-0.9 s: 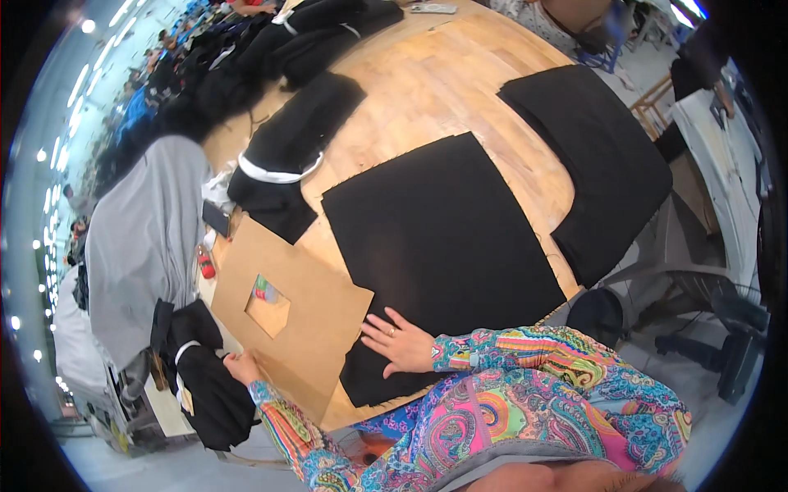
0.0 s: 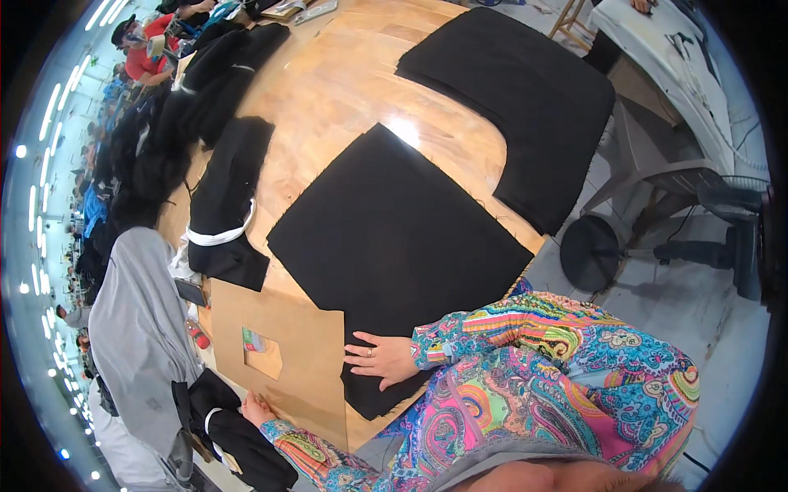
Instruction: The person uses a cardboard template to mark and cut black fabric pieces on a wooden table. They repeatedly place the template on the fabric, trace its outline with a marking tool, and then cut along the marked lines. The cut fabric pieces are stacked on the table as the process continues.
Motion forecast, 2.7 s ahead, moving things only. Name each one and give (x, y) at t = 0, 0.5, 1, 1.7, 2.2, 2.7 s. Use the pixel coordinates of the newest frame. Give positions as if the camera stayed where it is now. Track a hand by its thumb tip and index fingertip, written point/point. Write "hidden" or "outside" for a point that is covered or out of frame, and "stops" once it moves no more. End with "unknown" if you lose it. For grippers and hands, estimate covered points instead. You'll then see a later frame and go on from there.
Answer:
brown cardboard template with cutout: (282, 357) (282, 350) (282, 349) (284, 349) (244, 362) (309, 313)
left hand: (249, 390)/(248, 395) (251, 381)/(254, 390) (246, 384)/(250, 393) (247, 383)/(250, 388) (202, 411)/(199, 417) (231, 364)/(225, 365)

